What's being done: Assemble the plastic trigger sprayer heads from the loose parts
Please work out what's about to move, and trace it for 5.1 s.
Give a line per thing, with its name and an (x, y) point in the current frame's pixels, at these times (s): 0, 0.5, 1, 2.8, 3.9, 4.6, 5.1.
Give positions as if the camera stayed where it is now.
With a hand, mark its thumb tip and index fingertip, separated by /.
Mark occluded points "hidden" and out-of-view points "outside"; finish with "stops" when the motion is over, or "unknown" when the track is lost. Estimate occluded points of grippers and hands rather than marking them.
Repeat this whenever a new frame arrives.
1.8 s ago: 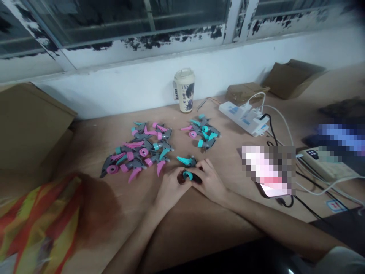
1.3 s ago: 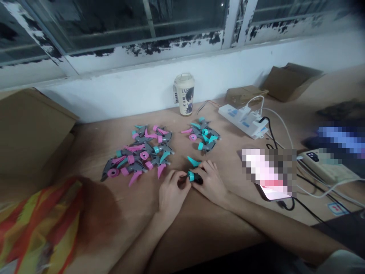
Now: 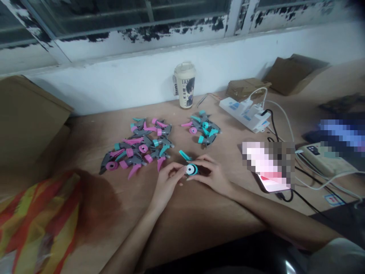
teal and grey trigger sprayer head: (193, 165) (192, 166) (194, 168) (151, 135) (145, 137) stops
teal and grey trigger sprayer head: (208, 139) (208, 139) (208, 139) (208, 139) (203, 153) (198, 165) (198, 167)
left hand: (187, 169)/(187, 173) (188, 173)/(187, 172) (190, 176)/(191, 175) (155, 148)/(148, 142) (197, 158)/(203, 150) (193, 167)/(193, 163) (196, 173)/(193, 169)
right hand: (190, 179)/(187, 163) (191, 180)/(188, 166) (193, 181)/(188, 167) (193, 173)/(196, 157) (202, 158)/(205, 149) (194, 171)/(190, 161) (196, 175)/(189, 166)

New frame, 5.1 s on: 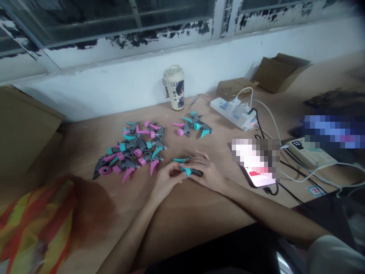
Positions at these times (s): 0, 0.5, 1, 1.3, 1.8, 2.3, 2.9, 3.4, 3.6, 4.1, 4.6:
teal and grey trigger sprayer head: (190, 167) (189, 168) (189, 168) (188, 167) (188, 168) (187, 169) (187, 167) (188, 163) (189, 162) (188, 162) (194, 158)
left hand: (188, 173)/(185, 170) (186, 171)/(188, 167) (185, 171)/(186, 169) (184, 170)/(186, 167) (186, 172)/(186, 167) (184, 172)/(186, 167) (182, 171)/(184, 169) (183, 169)/(182, 167) (183, 169)/(180, 169) (182, 169)/(183, 170) (177, 163)/(179, 165)
right hand: (187, 175)/(180, 167) (186, 175)/(178, 165) (186, 174)/(177, 166) (186, 173)/(177, 164) (185, 175)/(178, 166) (184, 175)/(177, 167) (185, 174)/(177, 171) (187, 170)/(178, 167) (188, 168)/(178, 165) (187, 168)/(177, 165) (189, 161)/(189, 152)

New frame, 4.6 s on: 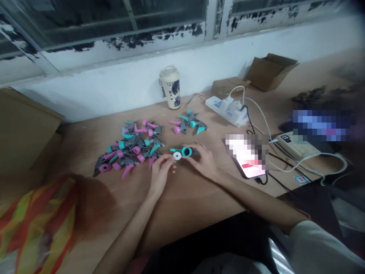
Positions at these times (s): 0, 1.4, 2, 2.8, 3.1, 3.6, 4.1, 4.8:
teal and grey trigger sprayer head: (189, 152) (185, 159) (186, 159) (138, 151) (149, 155) stops
pink and grey trigger sprayer head: (180, 126) (180, 126) (180, 126) (180, 126) (180, 126) (179, 128) (184, 151) (186, 164)
left hand: (174, 158)/(176, 161) (179, 166)/(180, 165) (179, 163)/(181, 161) (178, 167)/(180, 166) (178, 166)/(180, 168) (178, 162)/(180, 170) (175, 163)/(175, 159) (188, 172)/(187, 168)
right hand: (185, 156)/(185, 148) (185, 164)/(181, 160) (182, 163)/(181, 158) (132, 159)/(134, 143) (144, 156)/(152, 147) (178, 134)/(174, 126) (182, 157)/(179, 150) (188, 173)/(183, 166)

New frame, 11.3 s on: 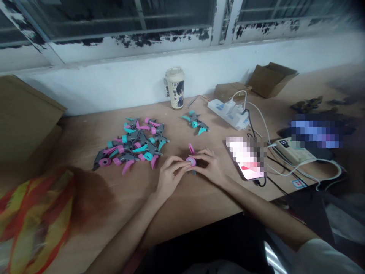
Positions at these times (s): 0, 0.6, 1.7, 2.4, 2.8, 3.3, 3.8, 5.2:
pink and grey trigger sprayer head: (192, 158) (191, 160) (192, 159) (192, 157) (188, 157) (145, 139) (172, 149) (172, 149)
teal and grey trigger sprayer head: (201, 126) (201, 126) (201, 126) (201, 126) (201, 126) (201, 126) (197, 127) (199, 178)
left hand: (187, 167)/(190, 165) (187, 167)/(187, 165) (187, 166)/(188, 165) (188, 168)/(191, 162) (183, 167)/(186, 163) (184, 169)/(184, 172) (183, 169)/(185, 169) (192, 176)/(191, 169)
right hand: (190, 168)/(189, 157) (189, 171)/(186, 160) (190, 169)/(188, 160) (191, 165)/(189, 157) (190, 164)/(187, 155) (142, 147)/(139, 137) (185, 127)/(184, 125) (193, 179)/(190, 168)

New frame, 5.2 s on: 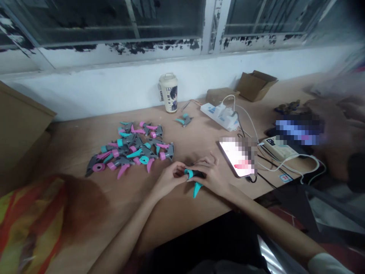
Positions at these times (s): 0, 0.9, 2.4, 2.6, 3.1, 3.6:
teal and grey trigger sprayer head: (195, 179) (193, 180) (195, 176) (195, 176) (194, 176) (194, 170)
left hand: (188, 176)/(188, 170) (188, 175)/(186, 169) (188, 169)/(186, 172) (188, 170)/(186, 169) (187, 173)/(188, 172) (185, 168)/(186, 169)
right hand: (190, 180)/(186, 169) (188, 176)/(185, 171) (192, 176)/(190, 164) (191, 176)/(190, 164) (193, 174)/(189, 167) (192, 170)/(191, 163)

